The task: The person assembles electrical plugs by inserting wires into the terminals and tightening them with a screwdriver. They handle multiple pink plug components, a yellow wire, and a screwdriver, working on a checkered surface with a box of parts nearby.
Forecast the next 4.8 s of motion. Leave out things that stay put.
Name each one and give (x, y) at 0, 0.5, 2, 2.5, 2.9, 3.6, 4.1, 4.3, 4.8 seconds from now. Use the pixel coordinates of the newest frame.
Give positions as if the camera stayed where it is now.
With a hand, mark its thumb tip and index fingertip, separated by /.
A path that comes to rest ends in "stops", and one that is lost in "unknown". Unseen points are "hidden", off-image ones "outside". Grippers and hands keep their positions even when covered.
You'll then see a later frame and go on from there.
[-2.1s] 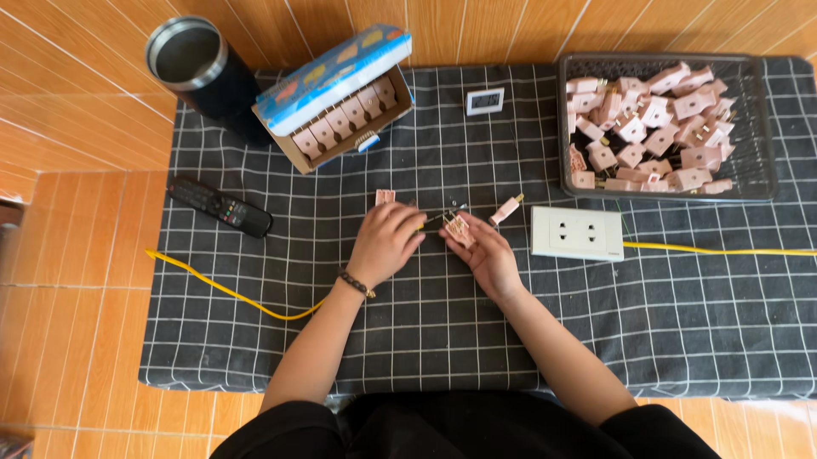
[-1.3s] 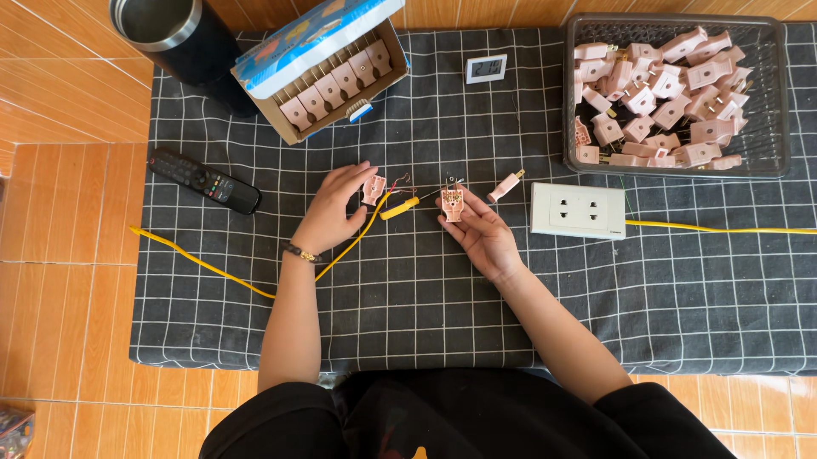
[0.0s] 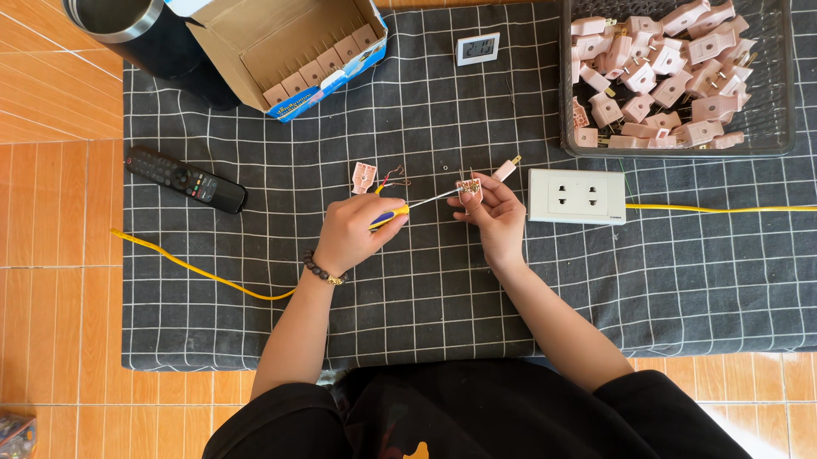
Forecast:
left hand: (404, 215)/(405, 205) (402, 214)/(399, 205) (403, 220)/(400, 206) (405, 219)/(406, 210) (405, 219)/(407, 209) (401, 216)/(417, 201) (398, 215)/(420, 198) stops

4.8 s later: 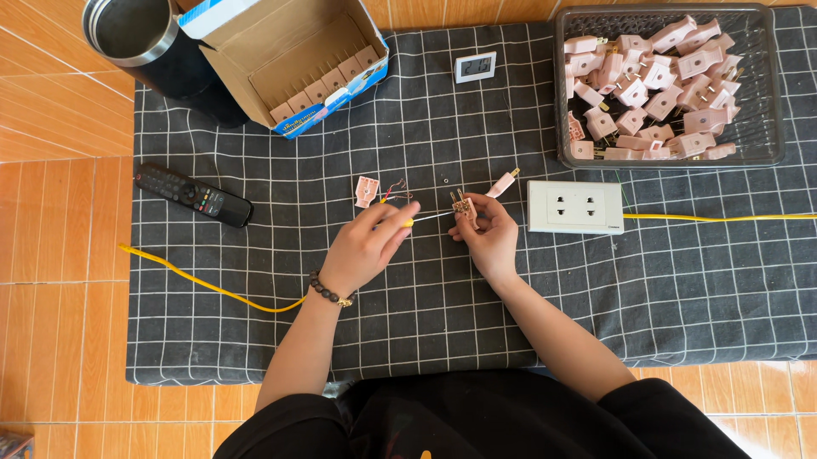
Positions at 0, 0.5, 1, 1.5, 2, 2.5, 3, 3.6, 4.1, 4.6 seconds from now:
yellow-handled screwdriver: (408, 223) (408, 221) (411, 222) (411, 221) (418, 234) (411, 240) stops
pink plug body with prongs: (465, 208) (464, 208) (466, 209) (465, 209) (476, 201) (471, 202) (469, 204) (469, 203) (448, 210) (436, 217)
pink plug cover: (366, 191) (366, 191) (366, 191) (366, 191) (366, 191) (367, 190) (370, 192) (357, 193) (382, 197) (416, 214)
left hand: (404, 229)/(420, 207) (404, 226)/(408, 193) (405, 230)/(426, 214) (401, 227)/(418, 212) (410, 227)/(414, 212) (374, 208)/(373, 186) (369, 217)/(376, 191) (363, 210)/(358, 174) (383, 216)/(385, 179) (421, 232)/(425, 197)
right hand: (459, 215)/(466, 195) (460, 215)/(467, 195) (460, 216)/(467, 196) (459, 215)/(465, 197) (470, 203)/(478, 190) (466, 205)/(472, 190) (467, 205)/(469, 191) (466, 205)/(468, 190) (458, 220)/(448, 192) (452, 233)/(437, 195)

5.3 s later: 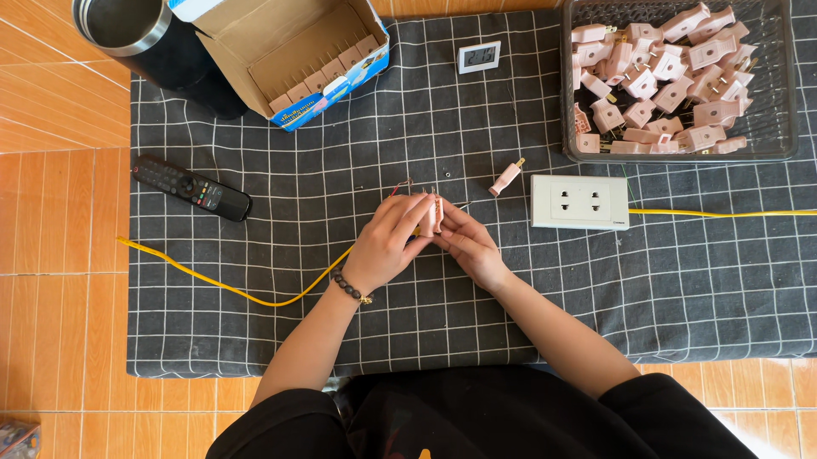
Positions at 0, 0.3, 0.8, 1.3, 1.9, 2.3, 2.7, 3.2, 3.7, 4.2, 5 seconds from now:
pink plug cover: (429, 218) (433, 220) (438, 218) (434, 225) (438, 220) (445, 213) stops
left hand: (431, 232)/(437, 198) (438, 236)/(434, 203) (440, 240)/(440, 211) (441, 239)/(438, 214) (370, 198)/(364, 187) (258, 196)/(214, 175) (255, 203)/(208, 183) (255, 202)/(226, 185) (259, 202)/(232, 187) (254, 193)/(222, 182) (251, 187)/(212, 173)
right hand: (445, 234)/(434, 195) (441, 230)/(430, 198) (437, 225)/(427, 203) (445, 220)/(427, 205) (437, 224)/(427, 210) (444, 215)/(434, 206) stops

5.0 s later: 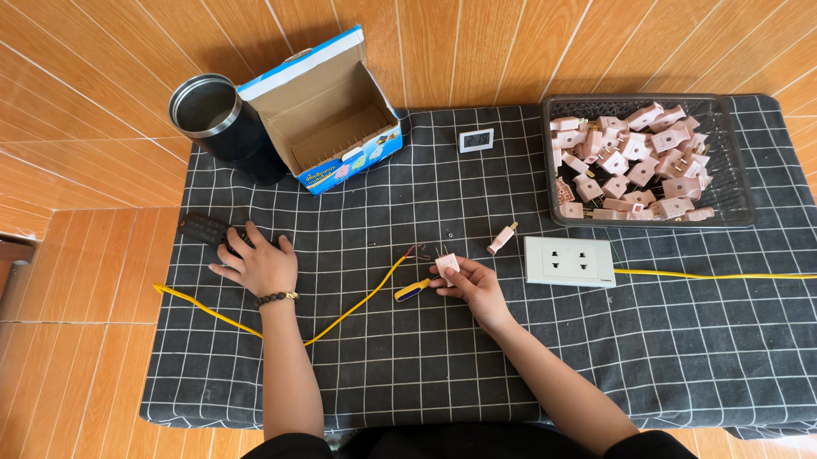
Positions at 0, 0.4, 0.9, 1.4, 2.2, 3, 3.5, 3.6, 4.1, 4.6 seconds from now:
pink plug body with prongs: (448, 265) (447, 265) (447, 265) (448, 265) (448, 264) (454, 260) (464, 255) (464, 254) (463, 254) (458, 259)
pink plug cover: (448, 265) (447, 265) (447, 265) (448, 265) (448, 264) (454, 260) (464, 255) (464, 254) (463, 254) (458, 259)
left hand: (279, 239)/(248, 225) (278, 239)/(249, 229) (278, 238)/(252, 229) (278, 238)/(252, 231) (281, 238)/(233, 228) (380, 247)/(377, 236) (373, 242)/(369, 241) (372, 243)/(369, 242) (366, 244)/(366, 240) (379, 246)/(379, 244)
right hand: (446, 269)/(438, 256) (445, 269)/(438, 257) (444, 268)/(438, 257) (445, 267)/(438, 256) (446, 268)/(440, 257) (452, 266)/(445, 252) (461, 261)/(454, 247) (462, 262)/(458, 247) (457, 262)/(456, 251) (445, 270)/(448, 259)

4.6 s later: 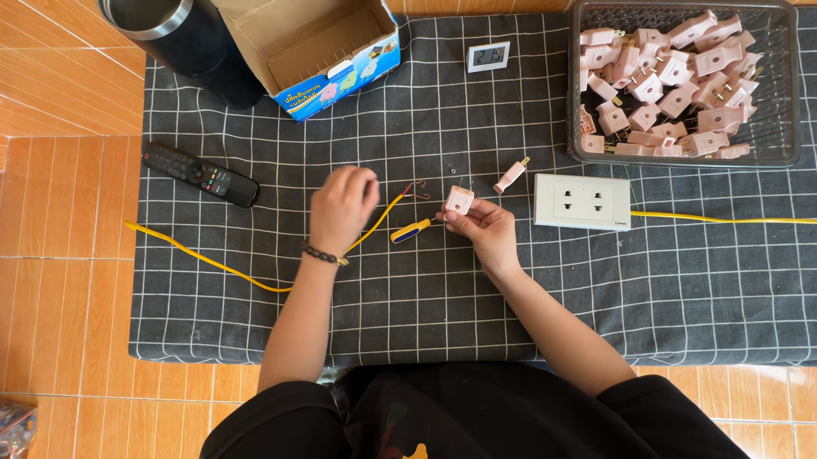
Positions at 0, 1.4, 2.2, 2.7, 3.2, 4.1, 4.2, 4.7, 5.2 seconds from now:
pink plug body with prongs: (460, 200) (471, 190) (453, 200) (440, 211) (438, 210) (440, 208) (440, 208) (439, 209) (469, 188)
pink plug cover: (460, 200) (471, 190) (453, 200) (438, 211) (437, 210) (439, 208) (439, 208) (439, 209) (469, 188)
left hand: (372, 184)/(371, 181) (392, 217)/(394, 215) (417, 218)/(420, 217) (426, 217)/(428, 216) (426, 216)/(424, 216) (434, 220)/(432, 219) (430, 214)/(429, 212) (436, 211)/(430, 201) (442, 181)/(443, 177)
right hand: (445, 212)/(449, 200) (465, 202)/(462, 192) (447, 214)/(447, 201) (432, 227)/(435, 208) (433, 228)/(434, 208) (436, 225)/(435, 208) (435, 225)/(435, 207) (435, 226)/(432, 209) (464, 200)/(463, 188)

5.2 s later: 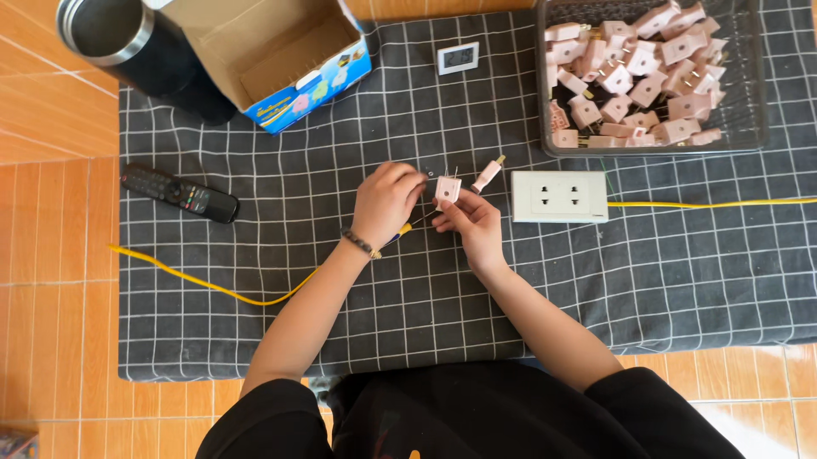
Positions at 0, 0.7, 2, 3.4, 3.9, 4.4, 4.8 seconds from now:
yellow-handled screwdriver: (406, 228) (406, 228) hidden hidden (406, 227) (427, 208) (424, 205)
pink plug body with prongs: (448, 190) (459, 182) (446, 191) (441, 192) (476, 175) (492, 170) (489, 171)
pink plug cover: (448, 190) (459, 182) (446, 191) (441, 192) (476, 175) (491, 170) (486, 172)
left hand: (421, 184)/(422, 180) (428, 168)/(426, 173) (433, 197)/(434, 191) (437, 199)/(435, 192) (397, 252)/(405, 217) (430, 223)/(425, 208) (429, 220)/(424, 206)
right hand: (443, 202)/(442, 190) (455, 195)/(457, 177) (445, 201)/(441, 193) (443, 206)/(439, 192) (472, 185)/(470, 180) (486, 180)/(488, 174) (481, 181)/(486, 175)

